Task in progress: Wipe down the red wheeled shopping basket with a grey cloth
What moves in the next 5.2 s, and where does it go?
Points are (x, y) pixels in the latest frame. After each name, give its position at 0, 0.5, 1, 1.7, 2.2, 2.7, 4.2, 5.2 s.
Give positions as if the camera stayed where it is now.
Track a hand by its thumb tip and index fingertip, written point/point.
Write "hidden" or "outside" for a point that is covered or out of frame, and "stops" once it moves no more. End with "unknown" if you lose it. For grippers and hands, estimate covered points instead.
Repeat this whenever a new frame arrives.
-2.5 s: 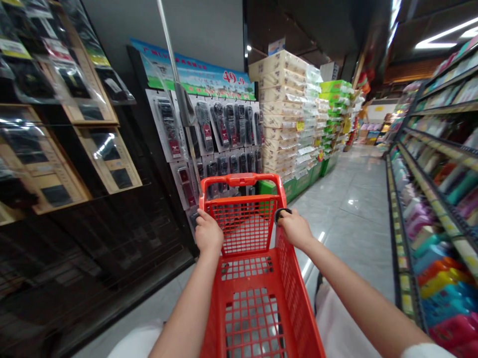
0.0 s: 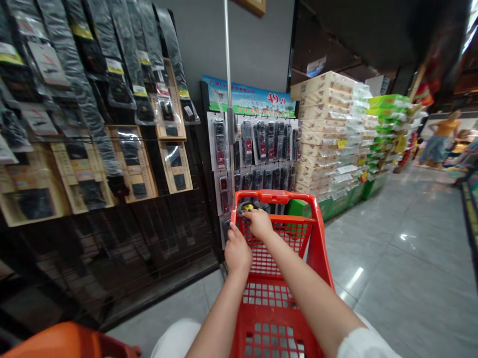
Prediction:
red wheeled shopping basket: (275, 280) (273, 279) (273, 279) (271, 267) (268, 263) (269, 268) (270, 273) (271, 271)
grey and yellow cloth: (249, 207) (250, 206) (297, 209) (284, 187) (245, 187) (237, 204) (255, 211) (273, 198)
right hand: (252, 223)/(244, 216) (253, 219)/(246, 211) (296, 224)/(288, 213) (287, 189)/(286, 189) (246, 192)/(244, 192) (239, 208)/(231, 201) (258, 221)/(249, 215) (274, 199)/(272, 194)

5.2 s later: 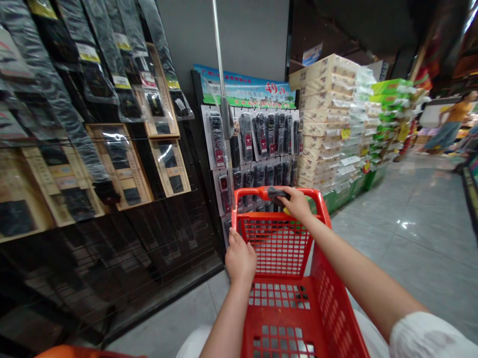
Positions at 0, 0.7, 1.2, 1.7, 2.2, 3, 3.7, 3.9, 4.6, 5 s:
red wheeled shopping basket: (282, 276) (276, 265) (279, 266) (282, 267) (282, 269) (279, 267) (275, 262) (276, 262) (281, 265) (280, 264)
grey and yellow cloth: (279, 196) (241, 187) (240, 188) (252, 191) (270, 192) (258, 186) (235, 187) (233, 190) (261, 184) (303, 182)
left hand: (246, 243)/(233, 228) (245, 247)/(231, 230) (245, 246)/(231, 230) (248, 246)/(235, 229) (238, 247)/(233, 227) (236, 248)/(229, 228) (235, 250)/(228, 228) (234, 249)/(228, 229) (237, 244)/(231, 226) (233, 244)/(228, 225)
right hand: (280, 197)/(277, 191) (242, 197)/(233, 193) (238, 197)/(231, 194) (250, 203)/(247, 201) (278, 203)/(265, 203) (260, 197)/(255, 189) (239, 198)/(230, 193) (238, 197)/(230, 197) (260, 194)/(252, 190) (304, 191)/(296, 188)

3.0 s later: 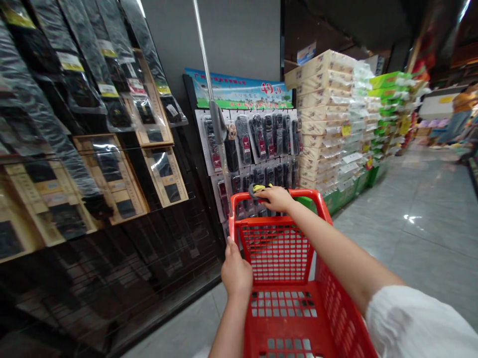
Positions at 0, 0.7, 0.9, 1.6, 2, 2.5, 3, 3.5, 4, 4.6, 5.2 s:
grey and yellow cloth: (259, 191) (235, 193) (233, 196) (262, 188) (306, 183) (317, 204) (312, 199) (324, 229) (295, 185) (306, 185) (318, 196)
right hand: (261, 202)/(256, 194) (239, 204)/(230, 200) (239, 203)/(230, 204) (261, 200)/(253, 195) (307, 194)/(299, 190) (324, 222)/(316, 222) (313, 215)/(308, 211) (328, 246)/(317, 230) (299, 194)/(293, 192) (306, 196)/(303, 190) (318, 222)/(320, 214)

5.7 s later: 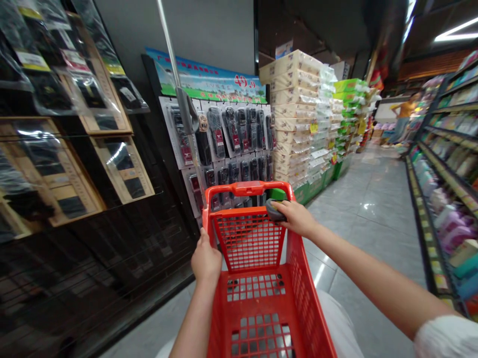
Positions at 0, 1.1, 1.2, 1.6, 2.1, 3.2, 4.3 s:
red wheeled shopping basket: (259, 268) (250, 273) (250, 273) (253, 274) (256, 269) (251, 274) (251, 274)
grey and yellow cloth: (275, 210) (220, 216) (219, 216) (270, 221) (250, 228) (220, 232) (222, 223)
left hand: (209, 248)/(203, 229) (206, 250)/(199, 232) (208, 248)/(200, 231) (208, 250)/(200, 231) (207, 250)/(200, 231) (201, 251)/(194, 235) (202, 250)/(196, 234)
right hand: (283, 222)/(272, 208) (226, 224)/(217, 208) (215, 223)/(208, 213) (269, 232)/(268, 219) (255, 241)/(252, 228) (225, 240)/(216, 231) (223, 232)/(217, 232)

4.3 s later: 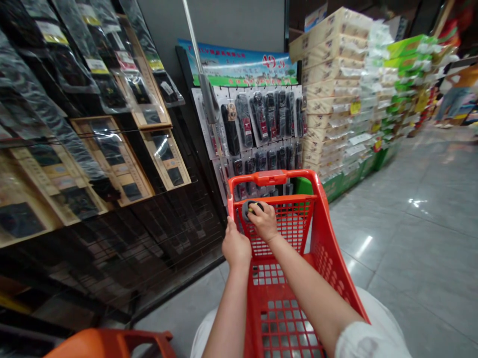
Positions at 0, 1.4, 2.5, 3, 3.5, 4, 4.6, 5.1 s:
grey and yellow cloth: (252, 210) hidden (276, 228) (267, 241) (264, 243) (263, 243) (249, 230) (254, 244)
left hand: (236, 233)/(229, 218) (237, 231)/(228, 216) (238, 232)/(230, 217) (237, 233)/(230, 218) (235, 233)/(228, 218) (234, 229)/(229, 217) (238, 224)/(232, 206) (235, 222)/(232, 204)

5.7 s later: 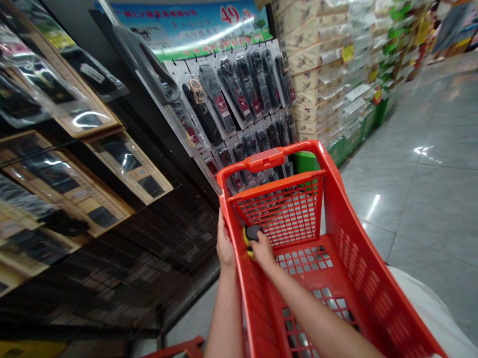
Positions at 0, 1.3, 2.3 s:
grey and yellow cloth: (252, 237) (229, 227) (255, 256)
left hand: (226, 221)/(222, 206) (208, 228)/(223, 209) (205, 233)/(223, 211)
right hand: (249, 242)/(245, 236) (225, 231)/(227, 233) (248, 243)/(247, 248)

